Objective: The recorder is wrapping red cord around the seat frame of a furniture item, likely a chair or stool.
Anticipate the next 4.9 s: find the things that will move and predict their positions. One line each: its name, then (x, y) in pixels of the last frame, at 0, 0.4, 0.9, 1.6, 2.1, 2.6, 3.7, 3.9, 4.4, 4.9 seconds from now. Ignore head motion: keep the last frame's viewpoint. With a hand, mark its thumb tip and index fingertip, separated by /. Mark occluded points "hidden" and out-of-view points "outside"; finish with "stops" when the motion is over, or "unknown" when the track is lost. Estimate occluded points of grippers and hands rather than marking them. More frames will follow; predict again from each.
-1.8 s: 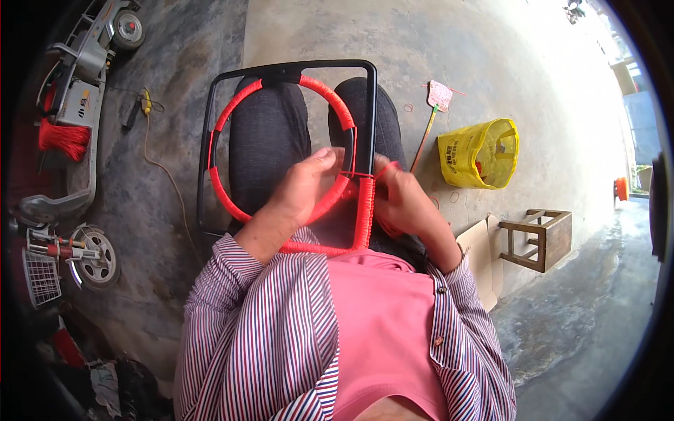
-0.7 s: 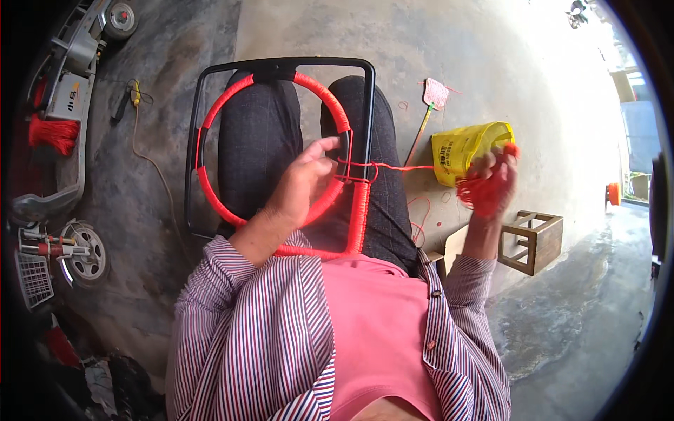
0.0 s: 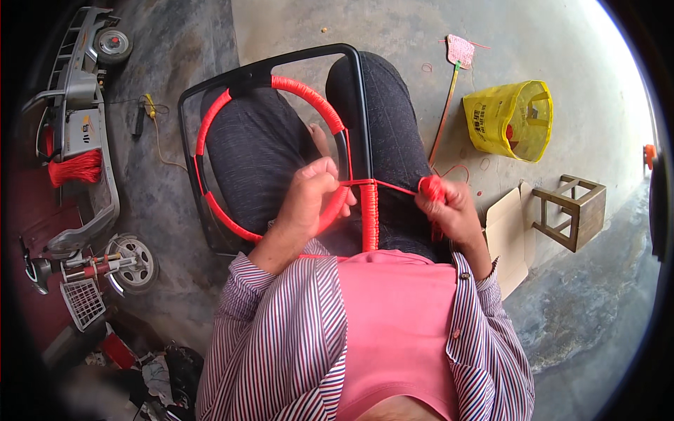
bundle of red cord: (433, 196) (449, 182) (364, 141) (460, 207) (408, 177) (557, 179) (387, 155) (440, 182) (415, 177) (409, 197)
left hand: (333, 180)/(338, 181) (331, 168)/(339, 166) (333, 161)/(335, 135) (347, 162)/(357, 142) (357, 177)/(355, 172) (336, 150)/(350, 152) (323, 155)/(331, 172) (327, 142)/(339, 150) (343, 168)/(365, 162) (339, 181)/(341, 182)
right hand: (418, 199)/(429, 207) (439, 175)/(440, 165) (364, 145)/(361, 127) (517, 199)/(503, 190) (392, 171)/(398, 168) (580, 165)/(574, 164) (402, 156)/(404, 142) (454, 175)/(448, 168) (404, 165)/(396, 152) (397, 200)/(406, 199)

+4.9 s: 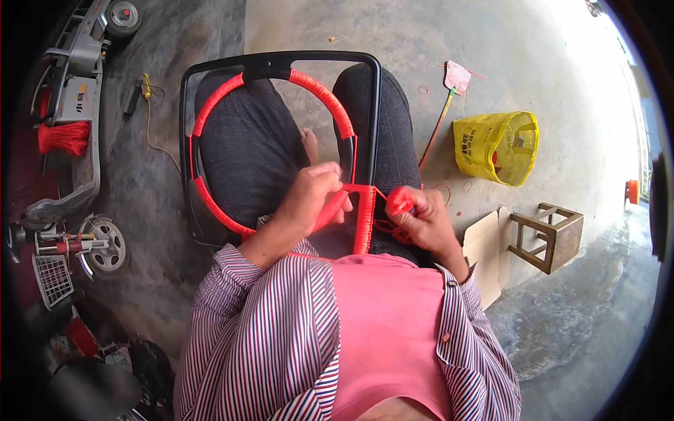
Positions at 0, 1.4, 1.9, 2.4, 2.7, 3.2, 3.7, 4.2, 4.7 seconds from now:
bundle of red cord: (400, 206) (348, 127) (421, 176) (438, 177) (416, 180) (544, 214) (386, 187) (412, 172) (481, 172)
left hand: (335, 183)/(337, 185) (329, 165)/(333, 146) (337, 167)/(347, 154) (335, 170)/(344, 163) (342, 175)/(339, 172) (327, 146)/(337, 146) (332, 152)/(334, 153) (313, 143)/(323, 161) (335, 159)/(358, 150)
right hand: (389, 208)/(396, 208) (385, 145)/(402, 120) (449, 188)/(453, 180) (435, 161)/(429, 152) (402, 179)/(406, 169) (564, 201)/(561, 190) (379, 168)/(384, 132) (424, 184)/(422, 170) (480, 156)/(474, 141)

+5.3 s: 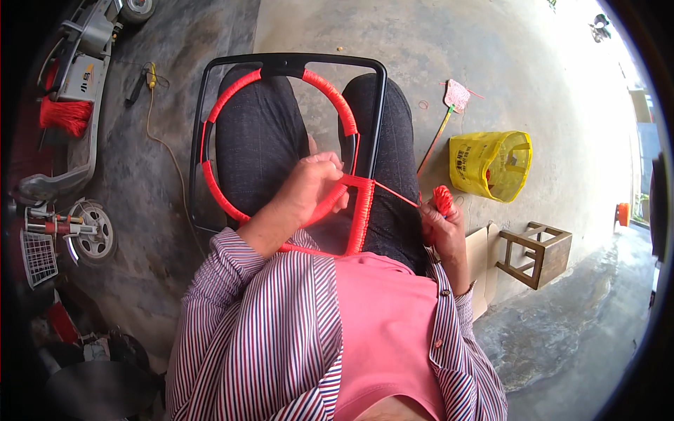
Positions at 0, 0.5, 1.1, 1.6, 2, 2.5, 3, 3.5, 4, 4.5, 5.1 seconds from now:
bundle of red cord: (440, 207) (386, 140) (348, 134) (511, 211) (416, 188) (391, 191) (383, 185) (381, 183) (377, 180) stops
left hand: (336, 171)/(336, 170) (332, 145)/(341, 137) (350, 173)/(363, 163) (343, 160)/(353, 153) (347, 173)/(350, 171) (336, 177)/(356, 179) (335, 180)/(357, 177) (337, 174)/(354, 177) (335, 180)/(349, 181) (335, 196)/(344, 187) (345, 177)/(353, 177)
right hand: (422, 207)/(427, 218) (393, 154)/(394, 136) (384, 177)/(385, 162) (533, 196)/(527, 176) (403, 190)/(406, 181) (387, 178)/(376, 176) (366, 185)/(363, 180) (365, 179)/(362, 176) (359, 184)/(361, 177) stops

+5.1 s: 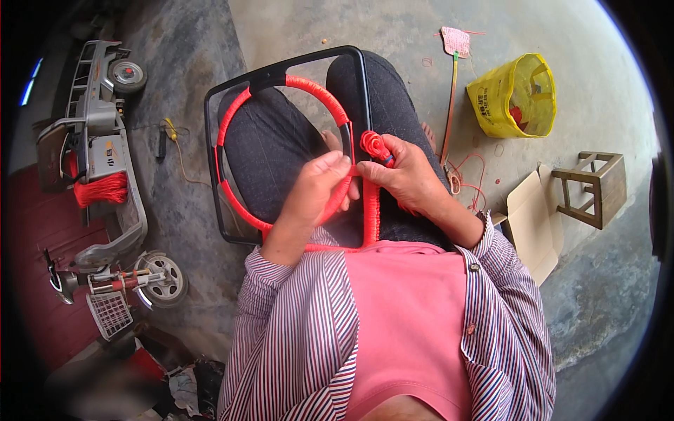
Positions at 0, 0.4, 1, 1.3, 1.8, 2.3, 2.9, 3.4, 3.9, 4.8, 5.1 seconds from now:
black metal seat frame with red-wrapped ring: (285, 154) (245, 148) (187, 178) (269, 153) (280, 150) (275, 151) (271, 149) (278, 150) (275, 152) (281, 151) (281, 153)
bundle of red cord: (380, 154) (381, 186) (324, 321) (475, 141) (437, 110) (332, 130) (335, 128) (399, 187) (337, 137) (404, 148) (421, 147)
left hand: (346, 164)/(358, 161) (256, 145)/(292, 129) (190, 217)/(228, 211) (321, 146)/(334, 158) (334, 159)/(353, 153) (329, 140)/(324, 119) (331, 144)/(330, 132) (338, 145)/(345, 134) (310, 134)/(321, 140) (335, 150)/(356, 143) (336, 155)/(351, 152)
right hand: (363, 165)/(367, 159) (367, 214)/(367, 194) (349, 314)/(309, 307) (464, 131)/(458, 120) (432, 90)/(422, 78) (338, 143)/(319, 119) (354, 137)/(333, 115) (395, 198)/(388, 174) (356, 145)/(346, 115) (392, 161)/(390, 156) (403, 157)/(416, 160)

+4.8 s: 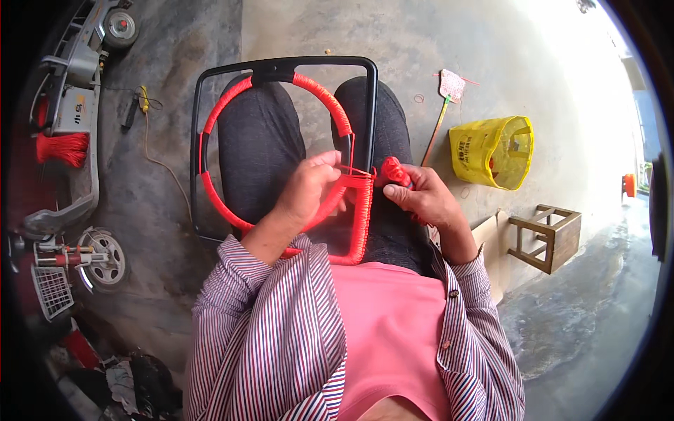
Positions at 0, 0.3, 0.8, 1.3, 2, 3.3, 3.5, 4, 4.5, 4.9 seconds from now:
bundle of red cord: (399, 181) (414, 184) (474, 180) (362, 151) (449, 206) (535, 194) (545, 208) (388, 195) (388, 173) (526, 195)
left hand: (334, 169)/(354, 166) (334, 173)/(347, 174) (334, 176)/(350, 176) (332, 164)/(332, 144) (342, 168)/(352, 155) (337, 163)/(345, 166) (329, 150)/(344, 159) (336, 162)/(344, 164) (315, 150)/(324, 165) (330, 147)/(350, 145)
right hand: (386, 192)/(383, 186) (397, 189)/(407, 195) (492, 159)/(482, 158) (358, 150)/(365, 126) (500, 210)/(493, 201) (547, 175)/(542, 177) (562, 193)/(554, 188) (378, 176)/(381, 154) (417, 182)/(424, 167) (550, 174)/(543, 174)

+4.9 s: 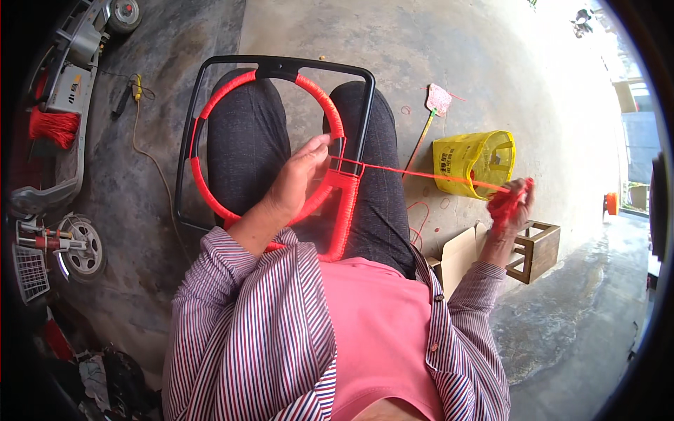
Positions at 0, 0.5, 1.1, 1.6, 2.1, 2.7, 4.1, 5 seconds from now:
bundle of red cord: (508, 203) (409, 187) (381, 138) (337, 128) (501, 230) (385, 181) (362, 161) (429, 181)
left hand: (321, 144)/(340, 144) (324, 168)/(336, 168) (320, 157)/(330, 151) (333, 171)/(340, 156) (328, 168)/(339, 154) (335, 178)/(336, 172) (309, 151)/(316, 161) (323, 164)/(338, 163)
right hand: (532, 184)/(525, 183) (389, 192)/(401, 199) (391, 150)/(389, 132) (355, 181)/(360, 165) (530, 217)/(523, 209) (381, 180)/(386, 167) (377, 165)/(379, 154) (417, 182)/(418, 189)

